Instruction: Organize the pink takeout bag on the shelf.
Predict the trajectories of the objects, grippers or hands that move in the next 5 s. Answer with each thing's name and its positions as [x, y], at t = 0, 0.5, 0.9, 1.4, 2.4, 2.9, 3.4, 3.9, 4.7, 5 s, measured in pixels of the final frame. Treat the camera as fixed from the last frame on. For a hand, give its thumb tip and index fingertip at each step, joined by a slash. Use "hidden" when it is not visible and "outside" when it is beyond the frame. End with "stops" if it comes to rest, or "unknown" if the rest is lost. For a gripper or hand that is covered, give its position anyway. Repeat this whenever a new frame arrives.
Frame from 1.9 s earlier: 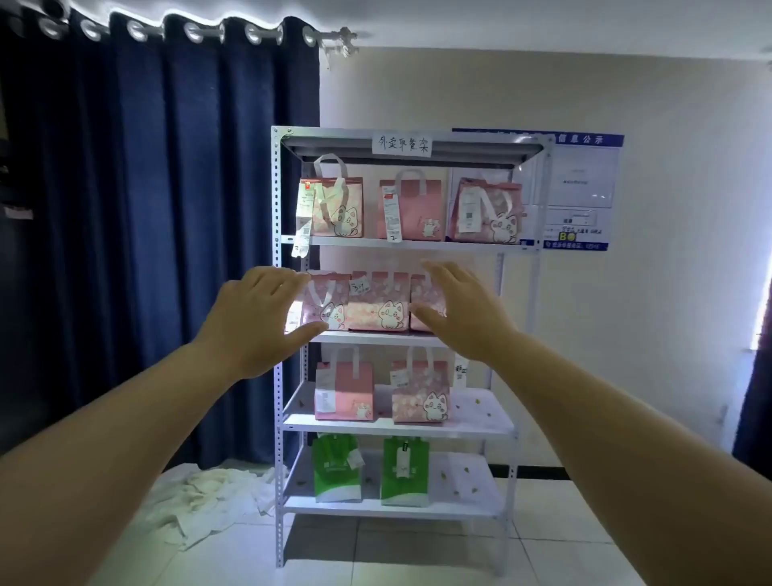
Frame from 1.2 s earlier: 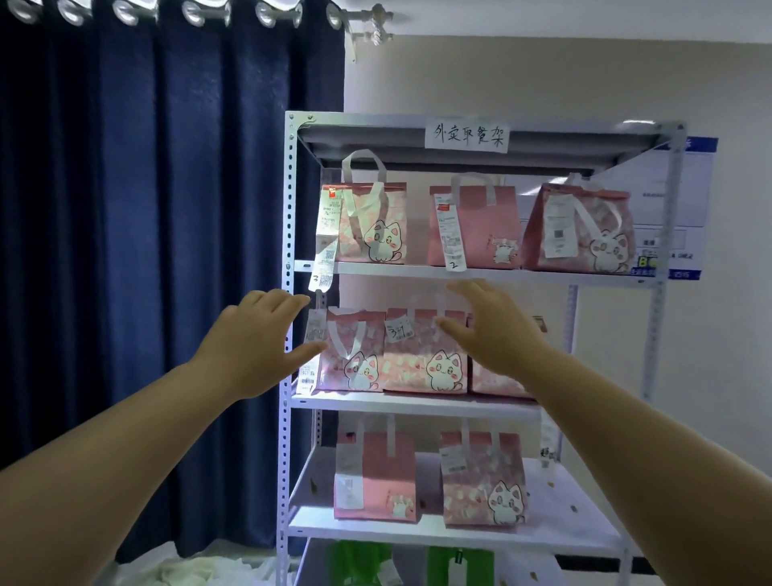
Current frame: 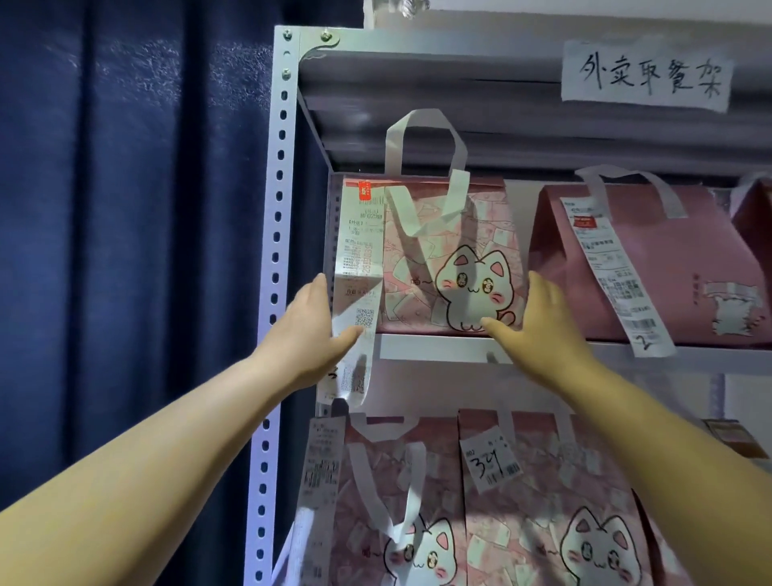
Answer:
pink patterned cat bag with receipt 046: [755, 230] [755, 230] [755, 230] [755, 230] [755, 230] [755, 230] [755, 230] [755, 230] outside outside
left hand: [363, 320]/[333, 271] [369, 314]/[362, 275] [355, 300]/[323, 253] [450, 312]/[436, 278] [635, 324]/[587, 294] [624, 334]/[584, 291] [625, 315]/[578, 271] outside/[763, 312] outside outside
right hand: [484, 317]/[528, 269] [487, 319]/[513, 283] [479, 315]/[505, 282] [523, 312]/[533, 299] [718, 311]/[735, 298] [721, 314]/[747, 295] [758, 303]/[766, 287] outside outside outside

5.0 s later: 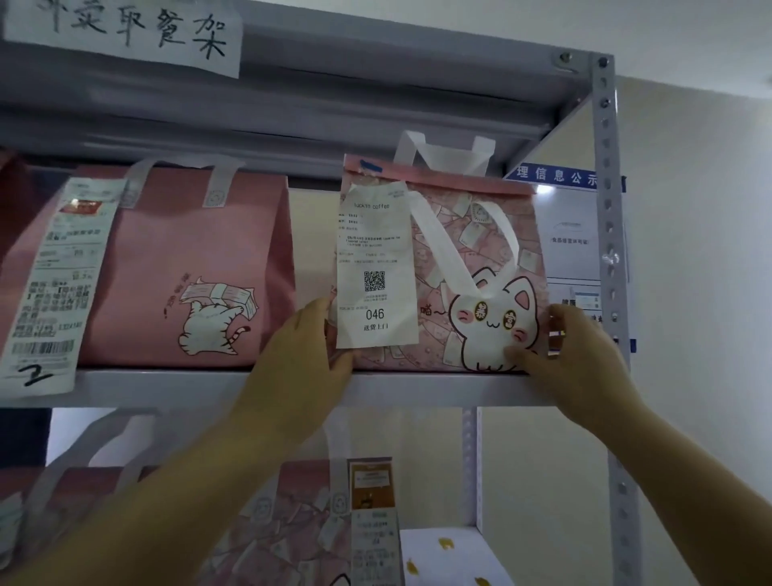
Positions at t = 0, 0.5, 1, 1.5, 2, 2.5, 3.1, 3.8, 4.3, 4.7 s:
pink patterned cat bag with receipt 046: [440, 268] [436, 271] [426, 308] stops
pink patterned cat bag with handwritten label: [72, 514] [72, 514] [72, 514] [72, 514] [72, 514] [72, 514] [72, 514] [72, 514] [72, 514] outside
left hand: [354, 343]/[343, 297] [351, 339]/[339, 299] [275, 407]/[263, 365] outside outside outside outside outside outside outside
right hand: [503, 348]/[535, 312] [500, 345]/[533, 308] [449, 359]/[471, 332] outside outside outside outside outside outside outside

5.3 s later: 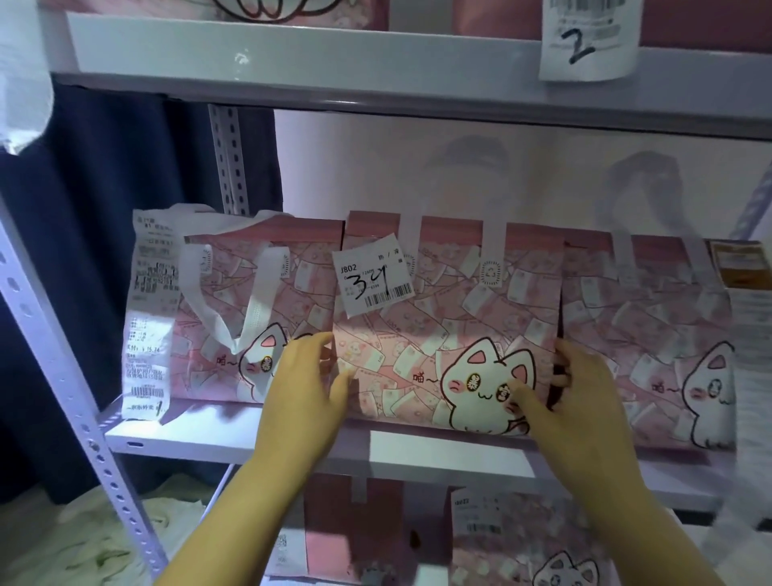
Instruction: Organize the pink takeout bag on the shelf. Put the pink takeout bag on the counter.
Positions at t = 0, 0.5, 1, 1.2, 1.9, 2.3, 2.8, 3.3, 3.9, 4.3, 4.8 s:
pink patterned cat bag with orange-topped receipt: [651, 338] [651, 338] [651, 338] [651, 338] [645, 334] [662, 338] outside outside hidden hidden hidden
left hand: [348, 368]/[339, 332] [377, 373]/[366, 336] [537, 416]/[527, 378] [598, 413]/[572, 373] [577, 423]/[561, 406] [585, 421]/[568, 399] [671, 451]/[652, 419] outside unknown
right hand: [511, 384]/[547, 337] [561, 398]/[600, 358] [748, 449]/outside outside outside outside outside outside unknown

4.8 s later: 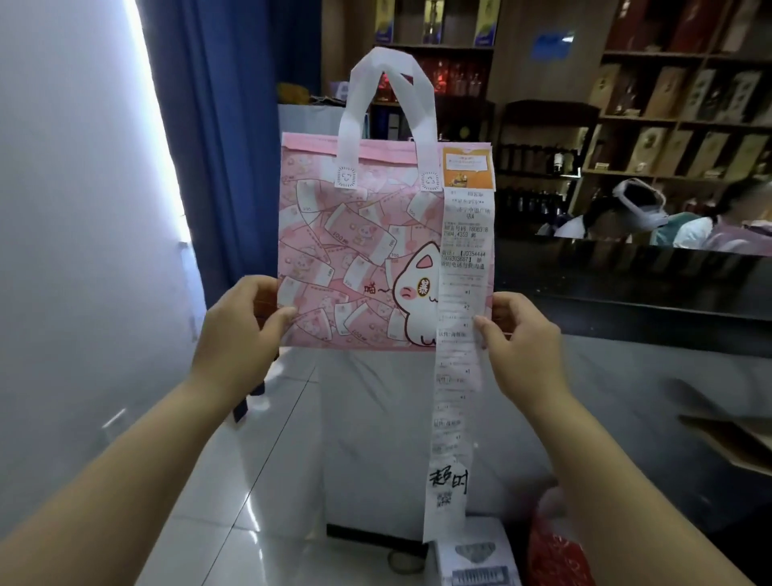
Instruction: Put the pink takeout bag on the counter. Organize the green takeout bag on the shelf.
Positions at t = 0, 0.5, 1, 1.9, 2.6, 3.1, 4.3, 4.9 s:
pink patterned cat bag with orange-topped receipt: [384, 244] [392, 195] [383, 197] [384, 194] [384, 194] hidden hidden hidden
left hand: [298, 305]/[289, 291] [336, 238]/[331, 228] [335, 244]/[326, 235] [308, 285]/[301, 277] outside unknown
right hand: [475, 315]/[475, 303] [447, 244]/[448, 237] [429, 248]/[435, 238] [420, 282]/[423, 283] outside/[153, 577] unknown

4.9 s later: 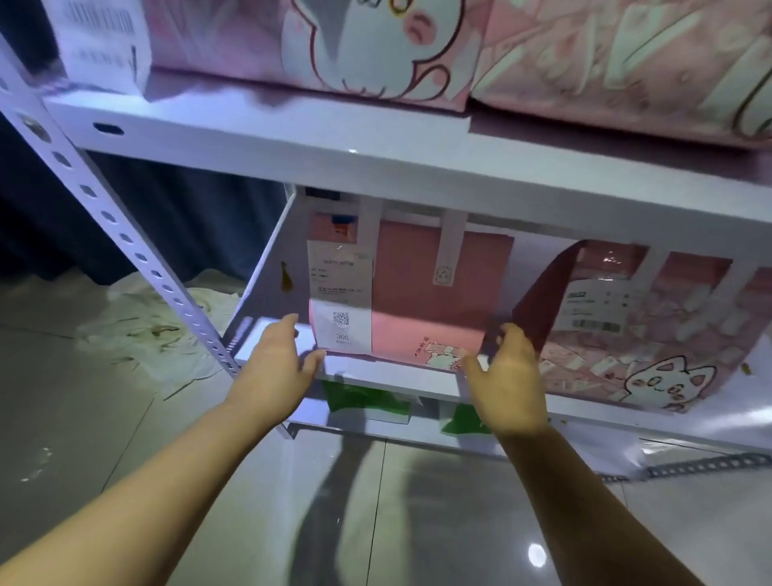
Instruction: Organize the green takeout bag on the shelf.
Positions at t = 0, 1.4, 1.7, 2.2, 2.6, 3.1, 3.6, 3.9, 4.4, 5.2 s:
plain pink bag with QR receipt: [404, 294] [383, 297] stops
pink patterned cat bag with label J8022: [651, 329] [651, 329] [651, 329] [651, 329] [637, 315] [622, 308] [608, 310] stops
left hand: [321, 350]/[294, 315] [314, 367]/[300, 344] [394, 403]/[382, 385] [541, 397]/[517, 370] [556, 376]/[545, 360] [562, 373]/[551, 362] [560, 400]/[529, 363] [544, 469]/[520, 443] [415, 515]/[401, 497] [344, 420]/[322, 405]
right hand: [465, 353]/[499, 329] [469, 373]/[484, 355] [542, 412]/[546, 403] [691, 422]/[715, 404] [679, 396]/[701, 382] [686, 393]/[705, 382] [696, 418]/[721, 399] [673, 473]/[688, 450] [500, 514]/[508, 506] [407, 424]/[418, 408]

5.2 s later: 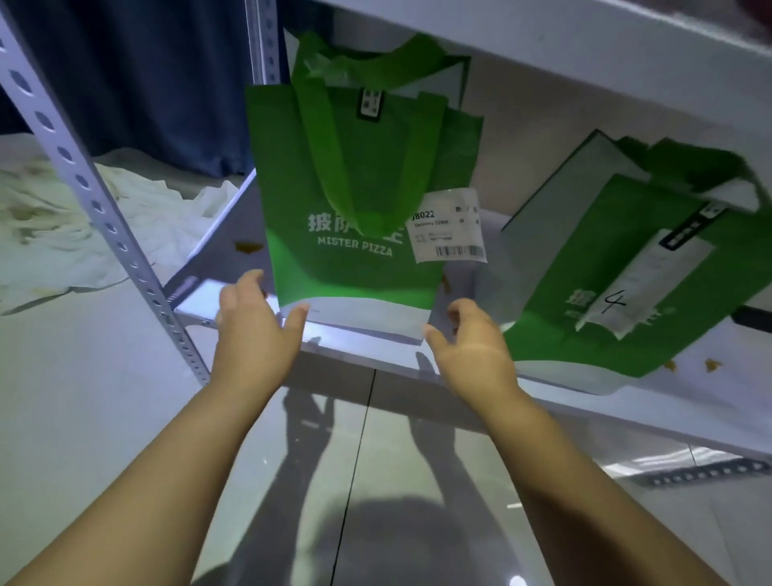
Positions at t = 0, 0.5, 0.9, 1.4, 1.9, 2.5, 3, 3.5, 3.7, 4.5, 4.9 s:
green pizza bag with barcode label: [359, 211] [368, 196] [359, 211] [380, 217] [380, 217] [380, 217] [380, 217] [380, 217] [380, 217] [380, 217] hidden
green pizza bag marked 14: [633, 278] [633, 278] [633, 278] [633, 278] [637, 284] [641, 293] [665, 303] stops
left hand: [302, 303]/[261, 272] [299, 291]/[294, 271] [296, 304]/[263, 276] [466, 351]/[456, 346] [536, 345]/[515, 308] [538, 366]/[513, 306] [598, 460]/[556, 418] unknown
right hand: [427, 325]/[447, 304] [429, 307]/[433, 329] [427, 319]/[429, 315] [581, 396]/[578, 397] [627, 389]/[651, 361] [631, 400]/[659, 366] [713, 471]/[704, 466] unknown

